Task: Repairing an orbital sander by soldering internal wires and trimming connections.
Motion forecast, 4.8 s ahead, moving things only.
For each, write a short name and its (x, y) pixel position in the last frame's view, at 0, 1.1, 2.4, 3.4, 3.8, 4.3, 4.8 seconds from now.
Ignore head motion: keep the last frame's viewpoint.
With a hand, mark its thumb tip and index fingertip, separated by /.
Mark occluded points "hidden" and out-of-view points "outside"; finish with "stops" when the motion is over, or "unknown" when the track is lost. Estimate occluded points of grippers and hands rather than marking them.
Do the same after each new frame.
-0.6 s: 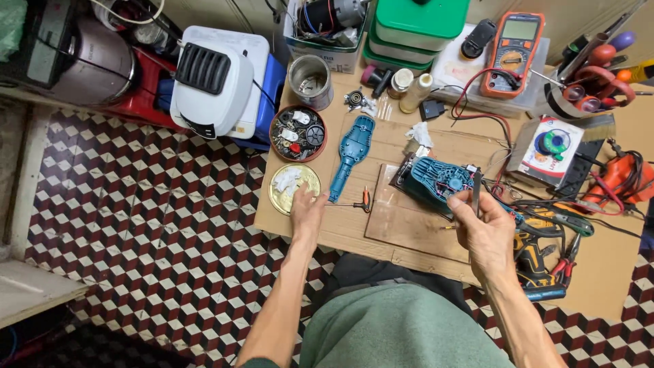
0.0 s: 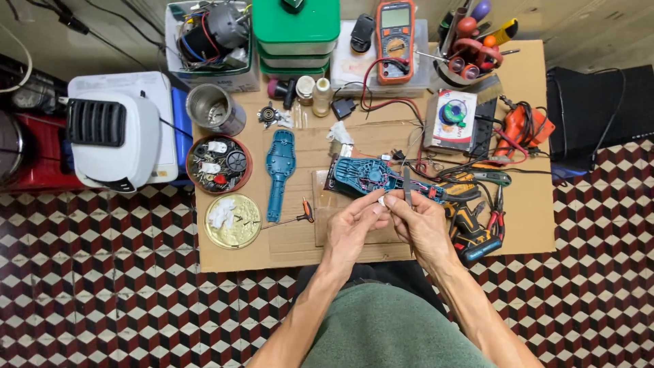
teal orbital sander: (368, 178) (368, 178) (368, 178) (369, 186) (369, 193) (366, 197) (365, 197)
metal tweezers: (407, 188) (462, 207) (436, 213) (448, 200) (418, 213) (402, 225) (389, 236)
small white tissue wad: (382, 201) (380, 186) (383, 185) (403, 181) (380, 201) (372, 211) hidden
left hand: (378, 207)/(385, 193) (369, 192)/(379, 187) (372, 187)/(384, 186) (351, 157)/(348, 165) (348, 179)/(344, 191) stops
right hand: (392, 199)/(386, 198) (438, 210)/(444, 196) (413, 211)/(417, 199) (430, 198)/(430, 191) (401, 213)/(399, 204) (389, 224)/(386, 216) (378, 230)/(377, 224)

